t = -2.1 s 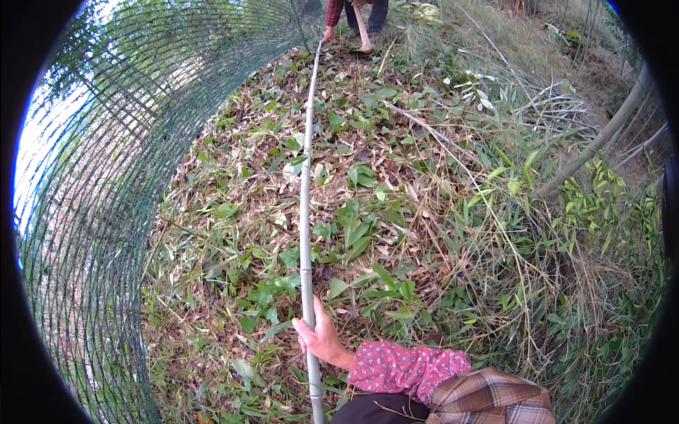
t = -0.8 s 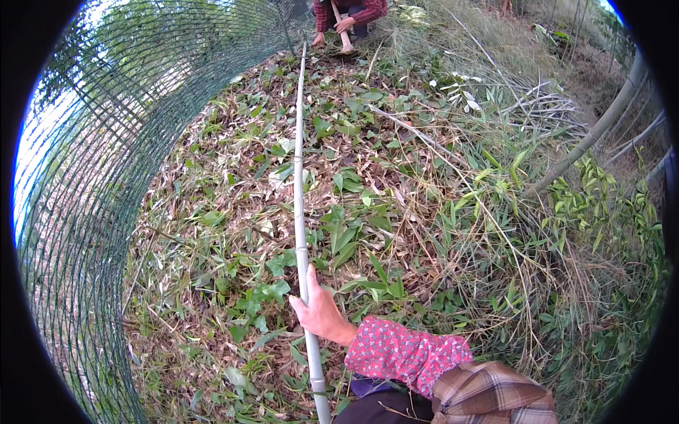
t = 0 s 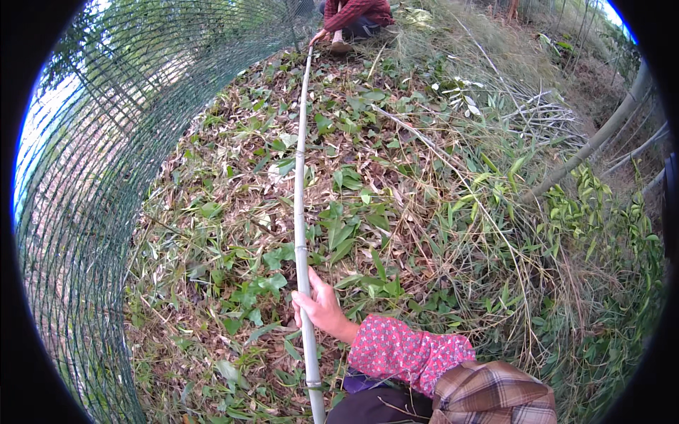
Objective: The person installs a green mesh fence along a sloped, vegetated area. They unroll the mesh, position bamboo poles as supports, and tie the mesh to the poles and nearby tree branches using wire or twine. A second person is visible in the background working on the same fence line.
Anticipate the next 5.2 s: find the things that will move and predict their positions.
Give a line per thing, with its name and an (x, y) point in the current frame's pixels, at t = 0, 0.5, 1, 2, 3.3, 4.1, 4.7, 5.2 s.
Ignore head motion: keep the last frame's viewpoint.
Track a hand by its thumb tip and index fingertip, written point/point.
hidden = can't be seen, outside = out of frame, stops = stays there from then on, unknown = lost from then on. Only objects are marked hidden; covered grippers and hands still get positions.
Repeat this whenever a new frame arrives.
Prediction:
long pale bamboo pole: (300, 233) (300, 238) (311, 237) (314, 232) outside (238, 345) (256, 411) (258, 391)
green mesh netting: (101, 185) (101, 185) (101, 185) (101, 185) outside (154, 338) outside (170, 388)
right hand: (294, 294)/(299, 264) (293, 294)/(306, 266) (307, 285)/(307, 276) (301, 244)/(315, 221) outside (235, 393)/(216, 398) (252, 375)/(240, 377) (250, 383)/(236, 385)

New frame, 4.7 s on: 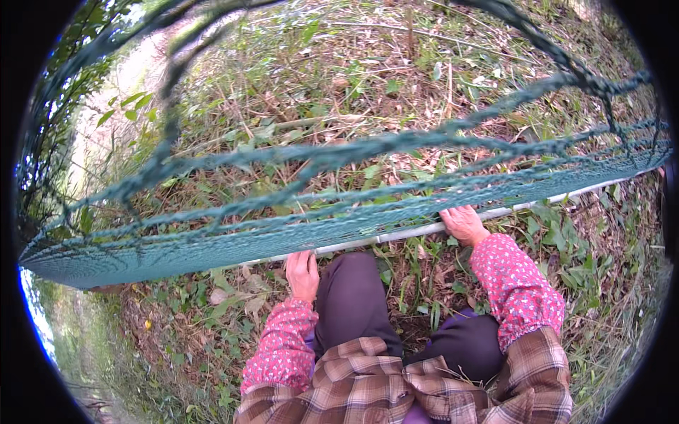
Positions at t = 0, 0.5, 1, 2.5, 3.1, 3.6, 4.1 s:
long pale bamboo pole: (408, 232) (436, 230) (478, 213) (425, 241) (433, 235) (431, 224) (462, 207)
green mesh netting: (339, 201) (427, 133) (490, 107) (456, 166) (534, 223) (572, 239) (565, 190)
left hand: (315, 256)/(312, 247) (320, 248)/(314, 234) (316, 231)/(297, 229) (308, 240)/(298, 253) (326, 248)/(319, 264) (299, 278)/(308, 270) (377, 234)/(373, 228)
right hand: (446, 218)/(439, 206) (440, 219)/(433, 205) (429, 232)/(420, 215) (420, 253)/(418, 245) (417, 251)/(422, 245) (408, 230)/(409, 236) (405, 221)/(407, 227)

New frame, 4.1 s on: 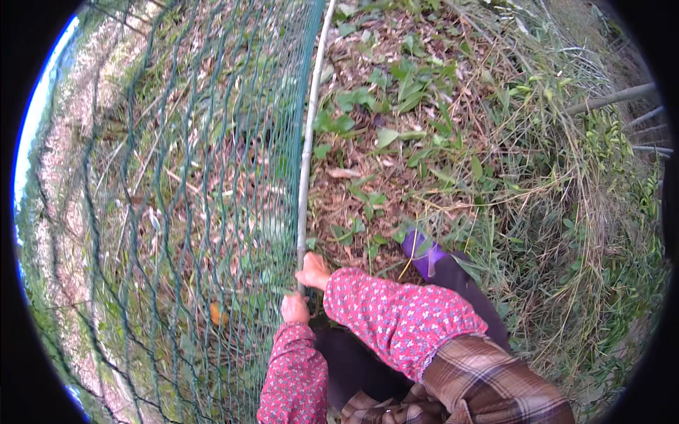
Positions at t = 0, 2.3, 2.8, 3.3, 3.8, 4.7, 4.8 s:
long pale bamboo pole: (302, 207) (317, 139) (317, 149) (318, 148) (318, 156) stops
green mesh netting: (212, 212) (123, 102) stops
right hand: (299, 273)/(306, 270) (303, 269)/(310, 262) (304, 270)/(313, 265) (307, 267)/(314, 265) (307, 268)/(318, 266) stops

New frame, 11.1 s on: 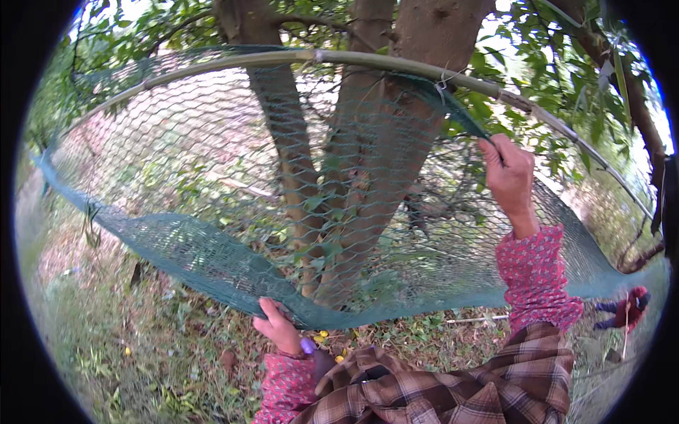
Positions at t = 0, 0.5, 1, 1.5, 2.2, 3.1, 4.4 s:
green mesh netting: (345, 201) (257, 216) (283, 151) (283, 151) (283, 151) (283, 151) (54, 167)
left hand: (261, 296)/(274, 305) (262, 271)/(265, 278) (231, 359)/(230, 350) (204, 380)/(207, 378) (133, 330)/(137, 330) (70, 277)/(72, 277) (52, 245)/(54, 245)
right hand: (480, 143)/(488, 152) (503, 139)/(507, 127) (172, 149)/(162, 130) (206, 139)/(202, 119) (225, 153)/(230, 154) (54, 151)/(51, 141) (54, 146)/(56, 141)

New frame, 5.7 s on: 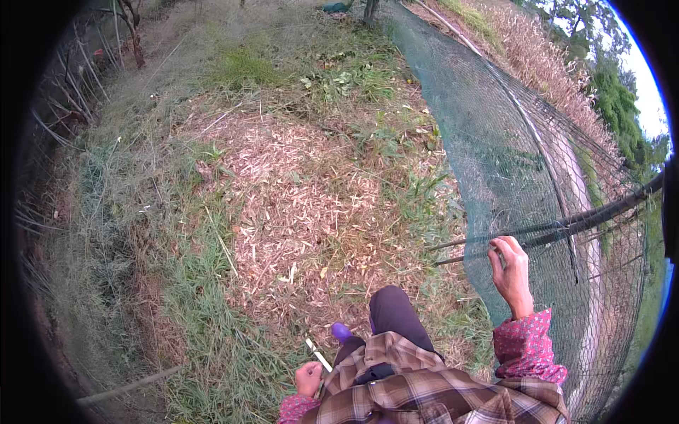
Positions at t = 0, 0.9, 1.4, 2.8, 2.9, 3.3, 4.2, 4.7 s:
left hand: (320, 365)/(321, 365) (265, 198)/(262, 202) (263, 120)/(260, 123) (330, 38)/(329, 40) (331, 36)/(330, 37) (340, 31)/(340, 32) (341, 10)/(341, 10) outside
right hand: (492, 253)/(494, 243) (358, 50)/(351, 47) (369, 55)/(368, 57) (376, 11)/(376, 12) (375, 8)/(375, 9) outside outside outside

